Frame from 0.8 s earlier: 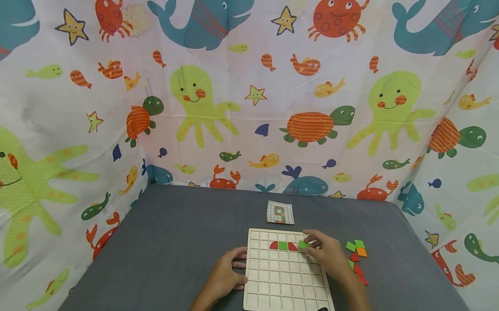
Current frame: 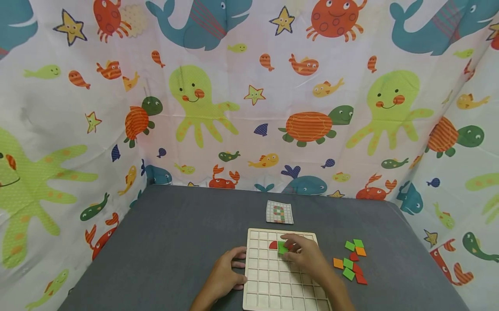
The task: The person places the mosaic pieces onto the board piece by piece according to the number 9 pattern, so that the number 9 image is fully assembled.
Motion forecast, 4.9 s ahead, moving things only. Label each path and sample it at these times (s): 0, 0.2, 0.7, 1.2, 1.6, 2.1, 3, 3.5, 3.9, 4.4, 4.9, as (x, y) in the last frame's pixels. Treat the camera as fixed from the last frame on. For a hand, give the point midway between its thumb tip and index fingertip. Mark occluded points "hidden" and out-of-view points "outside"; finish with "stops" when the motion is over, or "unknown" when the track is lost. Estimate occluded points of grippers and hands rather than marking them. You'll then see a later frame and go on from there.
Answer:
green square tile: (284, 251) (281, 252) (278, 254) (274, 254) stops
right hand: (283, 245) (281, 246) (278, 249) (276, 249) (276, 249) (284, 243) (324, 233) (337, 234) (345, 237) (346, 239) (346, 242)

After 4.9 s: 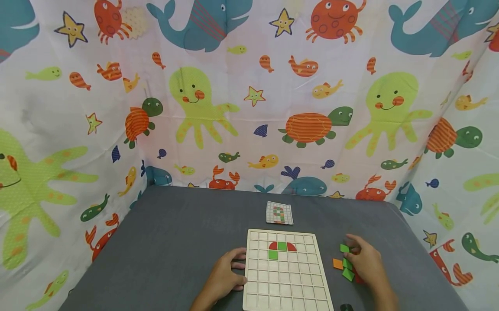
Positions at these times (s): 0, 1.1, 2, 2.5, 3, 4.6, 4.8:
green square tile: (345, 249) (334, 246) (316, 246) (308, 249) (300, 253) (293, 256) (293, 256)
right hand: (345, 243) (337, 241) (318, 242) (310, 244) (302, 246) (295, 249) (295, 248)

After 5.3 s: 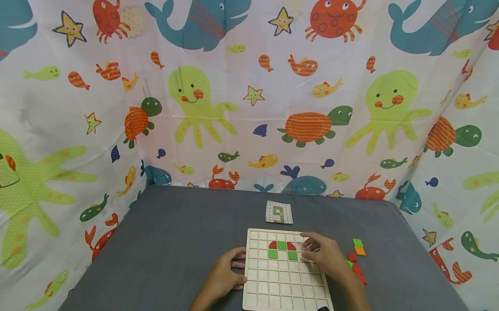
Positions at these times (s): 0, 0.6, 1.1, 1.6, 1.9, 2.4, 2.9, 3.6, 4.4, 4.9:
red quarter-circle tile: (352, 257) (352, 257) (352, 257) (352, 257) (352, 257) (349, 255) (346, 252) (345, 251) (343, 249) (337, 247)
right hand: (302, 244) (321, 240) (337, 241) (347, 244) (351, 246) (349, 246) (348, 245) (346, 245) (345, 244) (339, 241)

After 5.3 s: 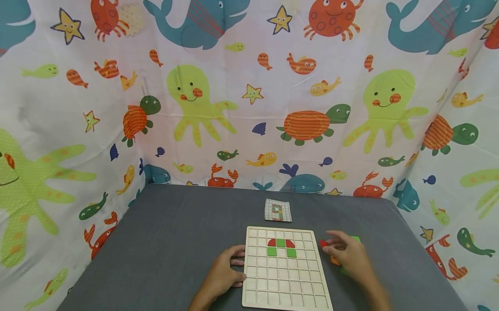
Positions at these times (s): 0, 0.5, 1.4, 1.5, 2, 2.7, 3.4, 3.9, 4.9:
red quarter-circle tile: (324, 244) (308, 247) (284, 254) (282, 255) (277, 260) (273, 261) stops
right hand: (325, 239) (310, 241) (284, 249) (282, 250) (276, 255) (272, 258) (272, 256) (278, 250) (312, 235)

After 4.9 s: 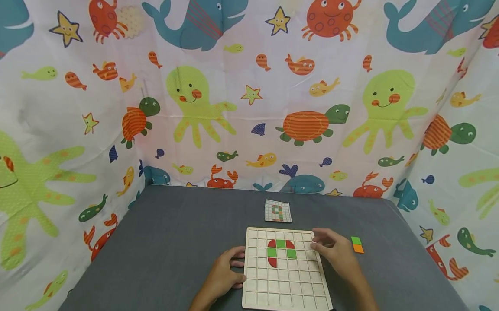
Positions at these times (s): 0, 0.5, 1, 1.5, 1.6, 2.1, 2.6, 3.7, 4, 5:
green square tile: (345, 262) (345, 262) (345, 262) (345, 261) (344, 261) (344, 260) (345, 257) (342, 252) (335, 250) (310, 251)
right hand: (312, 236) (325, 237) (334, 240) (340, 246) (341, 247) (343, 248) (345, 249) (344, 247) (337, 245) (311, 244)

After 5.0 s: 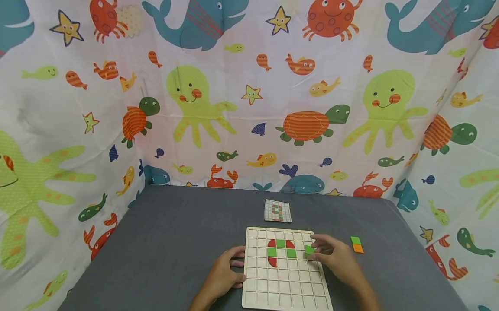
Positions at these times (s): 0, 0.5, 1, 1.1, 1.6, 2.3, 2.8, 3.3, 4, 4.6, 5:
green square tile: (310, 251) (300, 253) (292, 257) (291, 257) (288, 261) (286, 262) stops
right hand: (311, 244) (302, 246) (293, 250) (292, 251) (289, 254) (286, 255) (285, 255) (289, 252) (312, 246) (322, 249) (324, 250)

